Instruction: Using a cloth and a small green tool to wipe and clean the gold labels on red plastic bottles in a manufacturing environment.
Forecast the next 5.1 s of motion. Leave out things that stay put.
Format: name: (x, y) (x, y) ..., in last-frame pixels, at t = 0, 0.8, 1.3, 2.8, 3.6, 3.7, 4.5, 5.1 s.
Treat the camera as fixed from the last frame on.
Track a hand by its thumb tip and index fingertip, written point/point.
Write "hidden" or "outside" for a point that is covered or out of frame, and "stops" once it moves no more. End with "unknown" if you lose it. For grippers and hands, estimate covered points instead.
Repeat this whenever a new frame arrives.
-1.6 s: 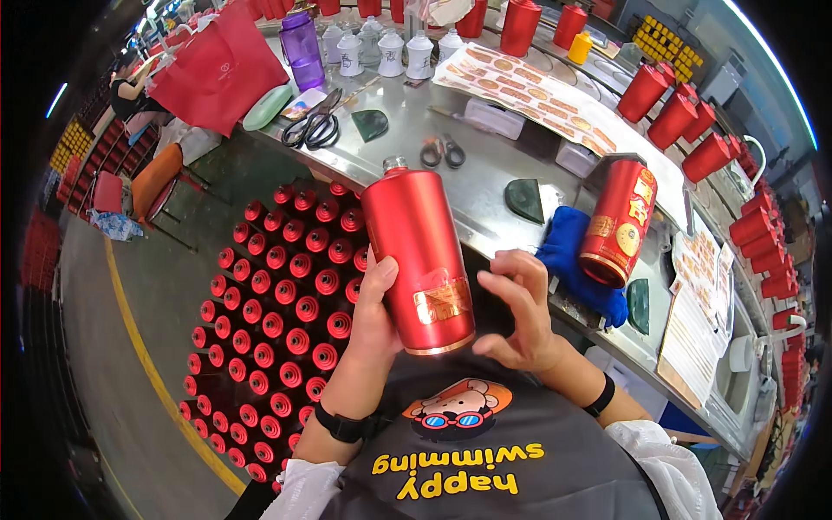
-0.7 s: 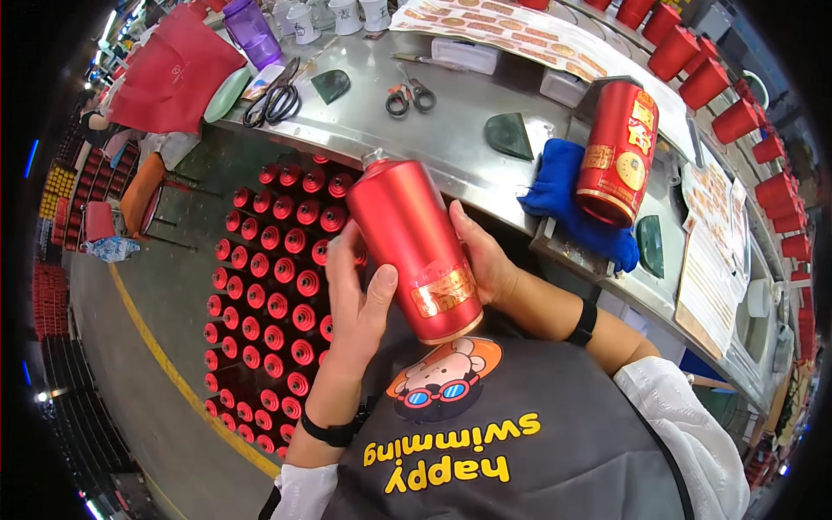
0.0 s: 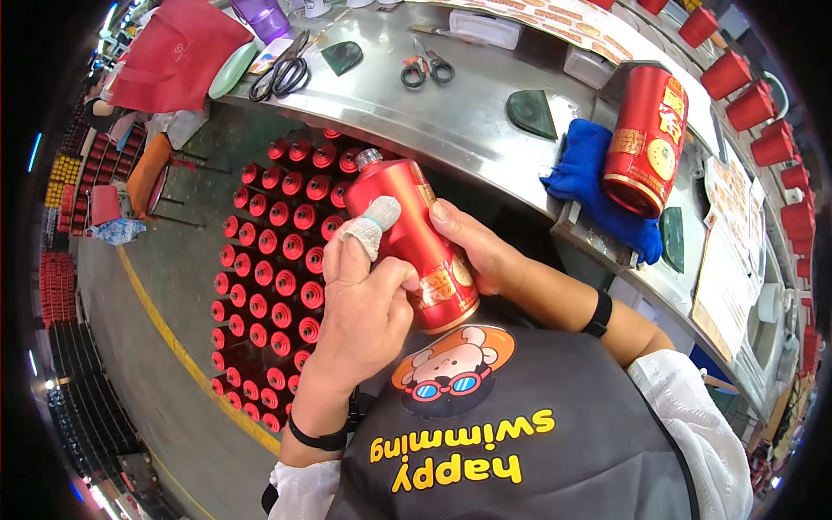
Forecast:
red bottle with gold labels: (412, 244) (410, 240) (413, 240) (410, 227) (368, 217) (369, 216) (369, 213) (375, 213)
left hand: (395, 286)/(409, 268) (384, 282)/(406, 263) (391, 282)/(398, 266) (331, 144)/(370, 138) (285, 138)/(307, 142) (285, 137)/(307, 141) (278, 133)/(302, 135) (284, 139)/(311, 129)
right hand: (431, 202)/(402, 208) (429, 193)/(401, 208) (432, 198)/(403, 208) (440, 168)/(371, 217) (428, 206)/(384, 212) (428, 202)/(385, 214) (441, 185)/(388, 198) (441, 187)/(382, 222)

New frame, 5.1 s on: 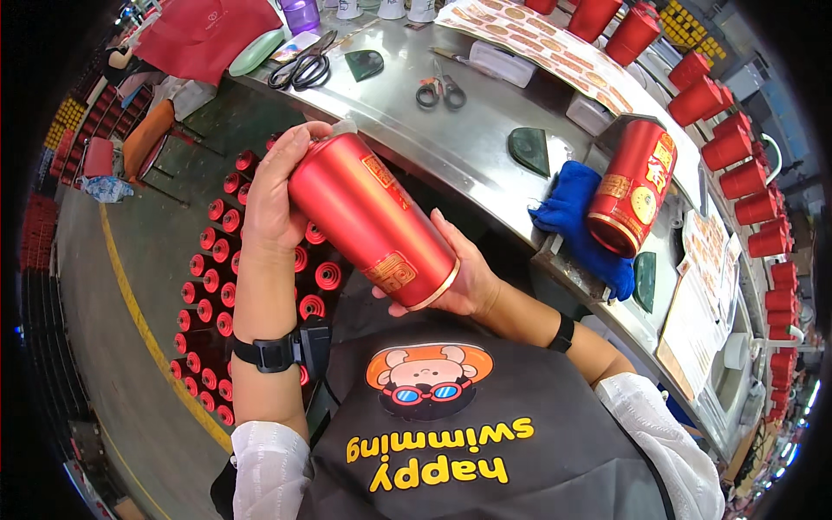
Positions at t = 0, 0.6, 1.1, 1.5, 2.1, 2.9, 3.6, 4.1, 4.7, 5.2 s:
red bottle with gold labels: (373, 218) (375, 218) (370, 224) (375, 227) (377, 231) (368, 246) (342, 261) (323, 268) (331, 293) (353, 304)
left hand: (303, 130)/(328, 126) (305, 130)/(329, 129) (310, 131)/(327, 140) (305, 137)/(329, 137) (311, 139)/(329, 145) (311, 159)/(322, 176) (278, 185)/(294, 193) (258, 193)/(279, 195) (294, 206)/(311, 210) (329, 221)/(339, 234)
right hand: (438, 205)/(375, 229) (435, 209)/(370, 242) (435, 207)/(372, 238) (434, 212)/(372, 248) (434, 214)/(373, 252) (421, 221)/(365, 264) (392, 235)/(357, 264) (371, 246)/(347, 273) (364, 264)/(348, 258) (378, 347)/(351, 312)

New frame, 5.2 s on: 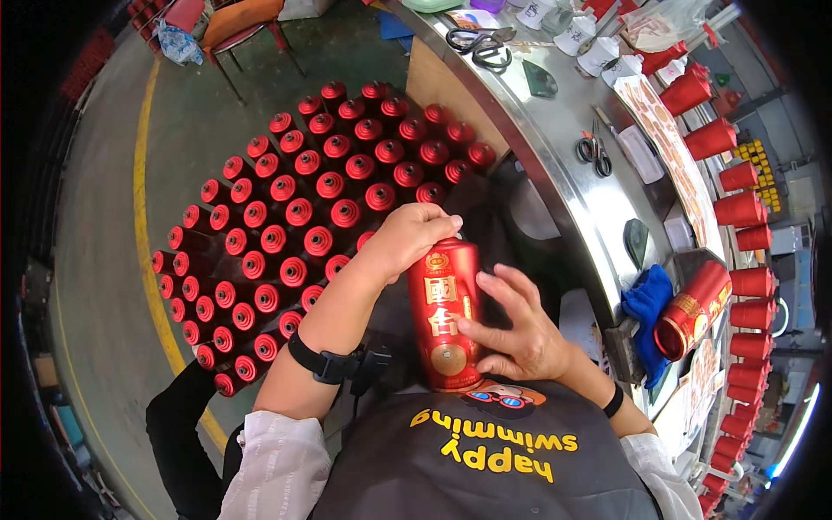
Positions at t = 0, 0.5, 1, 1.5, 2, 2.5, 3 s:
red bottle with gold labels: (446, 309) (446, 309) (439, 306) (448, 292) (478, 295) (478, 302) (446, 300)
left hand: (459, 221)/(455, 234) (453, 220)/(449, 233) (445, 216)/(427, 231) (442, 186)/(451, 198) (455, 193)/(471, 209) (455, 201)/(468, 217) (407, 220)/(417, 226)
right hand: (476, 368)/(462, 327) (497, 328)/(487, 262) (468, 348)/(445, 270) (501, 288)/(433, 266) (520, 253)/(440, 297) unknown

